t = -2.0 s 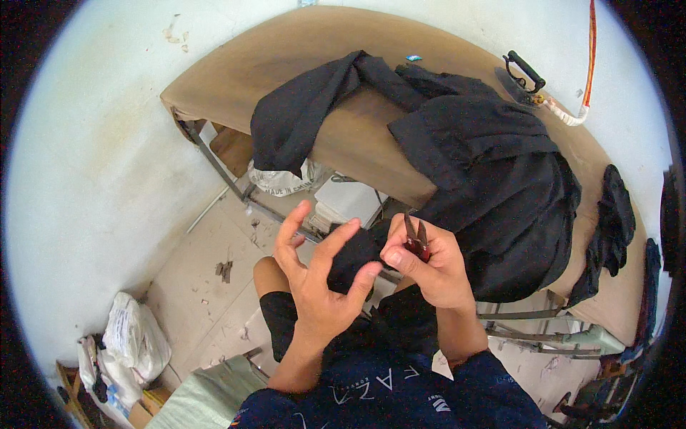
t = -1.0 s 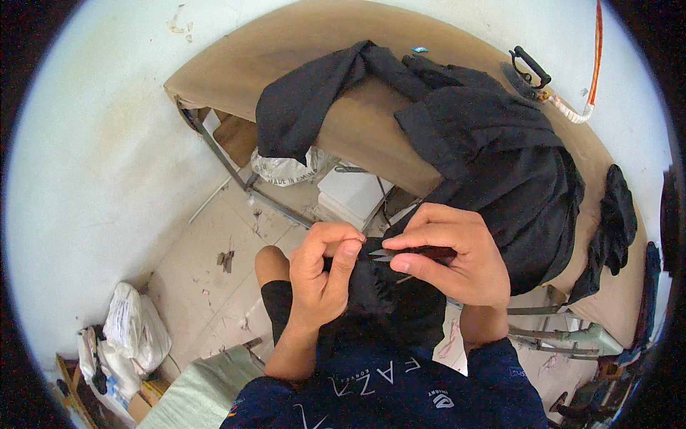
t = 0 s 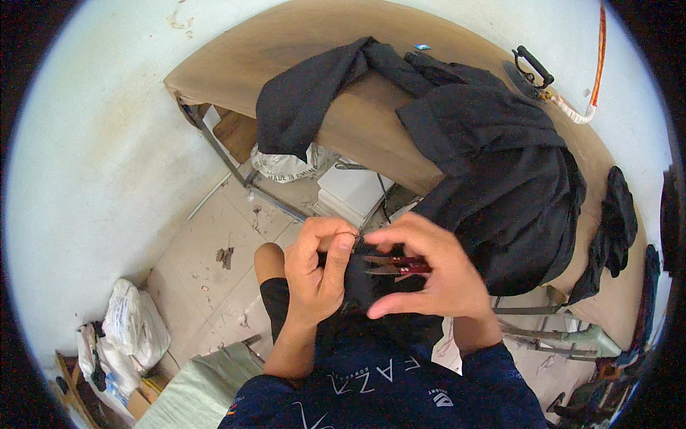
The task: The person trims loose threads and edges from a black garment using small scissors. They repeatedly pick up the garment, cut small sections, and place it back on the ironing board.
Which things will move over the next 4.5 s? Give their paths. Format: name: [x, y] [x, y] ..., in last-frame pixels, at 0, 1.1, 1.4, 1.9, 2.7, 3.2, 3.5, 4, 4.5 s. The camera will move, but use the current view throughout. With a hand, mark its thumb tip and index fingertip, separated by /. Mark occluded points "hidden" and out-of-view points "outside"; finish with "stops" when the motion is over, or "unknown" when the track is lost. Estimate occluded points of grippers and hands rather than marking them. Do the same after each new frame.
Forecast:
small red-handled thread snips: [399, 266] [447, 258] [465, 248] [408, 271] [455, 236] [405, 252] [414, 235] [416, 242] [414, 246]
left hand: [342, 233]/[343, 230] [348, 244]/[349, 220] [357, 257]/[348, 228] [344, 253]/[323, 210] [355, 254]/[329, 210] [350, 259]/[353, 243] [341, 252]/[351, 242] stops
right hand: [376, 296]/[377, 245] [425, 252]/[420, 240] [419, 261]/[434, 227] [387, 271]/[391, 257] [407, 264]/[426, 210] [371, 260]/[369, 226] [381, 252]/[386, 212] [383, 247]/[383, 223] [382, 249]/[385, 224]

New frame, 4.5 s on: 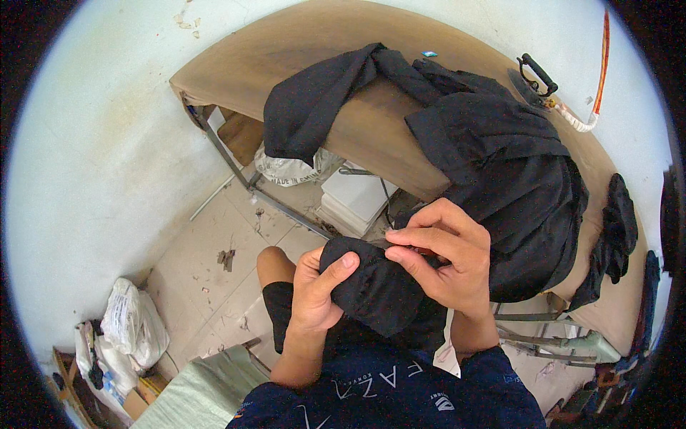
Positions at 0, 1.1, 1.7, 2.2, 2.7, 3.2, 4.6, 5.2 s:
small red-handled thread snips: [422, 252] [417, 279] [450, 218] [434, 248] [459, 219] [455, 217] [455, 208] [442, 245]
left hand: [348, 257]/[361, 252] [366, 271]/[343, 217] [306, 233]/[346, 225] [279, 224]/[316, 198] [309, 226]/[323, 206] [296, 225]/[330, 197] [365, 272]/[350, 228] [401, 249]/[395, 241]
right hand: [391, 255]/[395, 230] [387, 266]/[411, 243] [430, 222]/[419, 219] [406, 262]/[409, 242] [460, 218]/[457, 204] [458, 221]/[451, 211] [438, 211]/[437, 203] [411, 253]/[416, 230]

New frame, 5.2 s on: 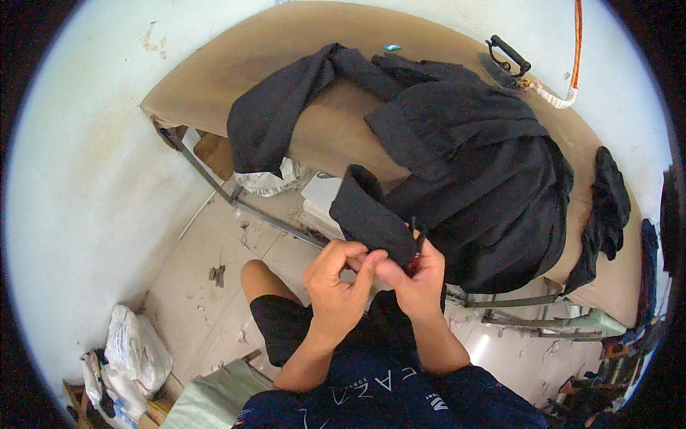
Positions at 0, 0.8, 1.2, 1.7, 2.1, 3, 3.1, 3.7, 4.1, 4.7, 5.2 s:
small red-handled thread snips: [416, 247] [437, 213] [439, 213] [444, 271] [441, 265] [393, 261] [393, 259] [434, 250] [420, 257] [415, 263] [394, 266]
left hand: [374, 255]/[367, 247] [323, 240]/[332, 218] [334, 253]/[328, 229] [316, 253]/[308, 265] [333, 286]/[330, 254] [350, 257]/[340, 235] [357, 261]/[343, 236] [316, 253]/[307, 247] [361, 297]/[367, 287] [359, 297]/[358, 286] [351, 294]/[354, 288]
right hand: [382, 259]/[388, 234] [404, 224]/[413, 205] [403, 232]/[412, 213] [408, 249]/[405, 254] [403, 251]/[401, 250] [339, 305]/[368, 242] [342, 304]/[369, 243] [387, 256]/[393, 249] [379, 260]/[382, 247] [383, 259]/[383, 245] [365, 277]/[362, 266]

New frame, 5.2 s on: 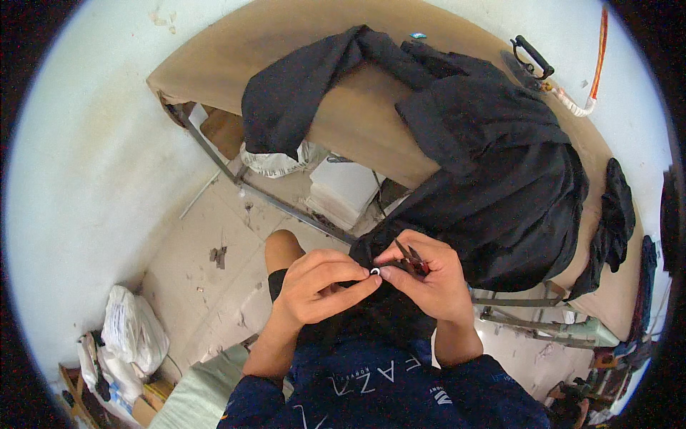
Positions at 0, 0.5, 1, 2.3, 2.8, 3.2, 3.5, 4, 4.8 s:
small red-handled thread snips: [414, 261] [403, 269] [400, 272] [394, 280] [411, 269] [410, 275] [413, 280] [411, 276] [419, 246]
left hand: [367, 287]/[372, 281] [368, 289]/[369, 278] [371, 291]/[375, 281] [364, 280]/[362, 276] [371, 279]/[378, 271] [386, 286]/[386, 262] [385, 279]/[385, 264] [377, 271]/[377, 261] [375, 271]/[375, 262]
right hand: [384, 270]/[381, 259] [382, 278]/[381, 267] [384, 283]/[385, 272] [377, 280]/[379, 271] [390, 274]/[393, 266] [392, 276]/[394, 268] [395, 277]/[392, 271] [392, 273]/[391, 264] [394, 256]/[391, 252]

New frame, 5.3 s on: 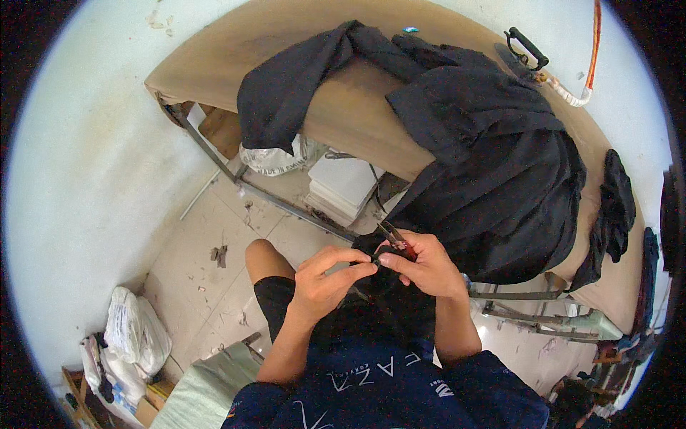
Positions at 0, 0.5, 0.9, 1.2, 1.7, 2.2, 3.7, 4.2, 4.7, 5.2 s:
small red-handled thread snips: [399, 241] [399, 246] [398, 256] [393, 256] [397, 251] [397, 259] [402, 265] [398, 276] [392, 276] [398, 261]
left hand: [362, 272]/[371, 265] [361, 271]/[370, 264] [362, 267]/[367, 261] [366, 268]/[368, 261] [367, 262]/[370, 257] [367, 261]/[372, 252] [374, 261]/[377, 245] [369, 266]/[373, 251] [363, 265]/[372, 247] [361, 267]/[364, 256]
right hand: [379, 256]/[383, 254] [381, 260]/[386, 258] [381, 264]/[385, 256] [381, 264]/[384, 254] [376, 262]/[381, 248] [380, 262]/[382, 251] [381, 264]/[384, 256] [378, 273]/[377, 264] [377, 273]/[374, 263] [383, 263]/[378, 247]

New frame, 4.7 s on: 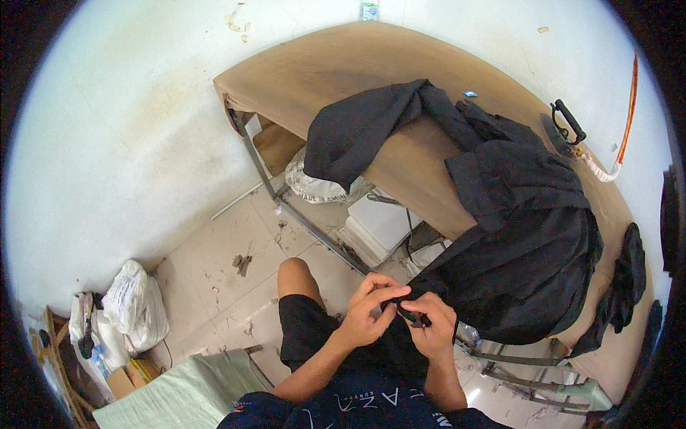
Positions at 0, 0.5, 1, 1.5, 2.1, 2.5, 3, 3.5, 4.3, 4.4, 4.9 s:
black long-sleeved shirt: [519, 220] [519, 221] [521, 222] [519, 220] [519, 227] [520, 223] [520, 222] [518, 226] [533, 218] [528, 216] [525, 212]
small red-handled thread snips: [417, 317] [424, 305] [456, 309] [437, 313] [439, 322] [437, 330] [454, 308] [437, 302] [434, 295] [472, 269] [485, 245]
left hand: [392, 303]/[405, 289] [389, 305]/[396, 295] [388, 301]/[389, 284] [387, 286]/[368, 265] [400, 314]/[417, 308] [412, 315]/[413, 275] [339, 270]/[383, 246] [343, 298]/[376, 253] [340, 296]/[349, 278] [341, 283]/[352, 282] [356, 293]/[347, 266]
right hand: [403, 313]/[403, 303] [410, 305]/[410, 290] [433, 294]/[444, 301] [429, 312]/[435, 311] [423, 316]/[432, 318] [420, 320]/[429, 325] [426, 296]/[441, 299] [412, 291]/[427, 280] [410, 291]/[418, 268] [447, 259]/[458, 241] [474, 236]/[478, 224]

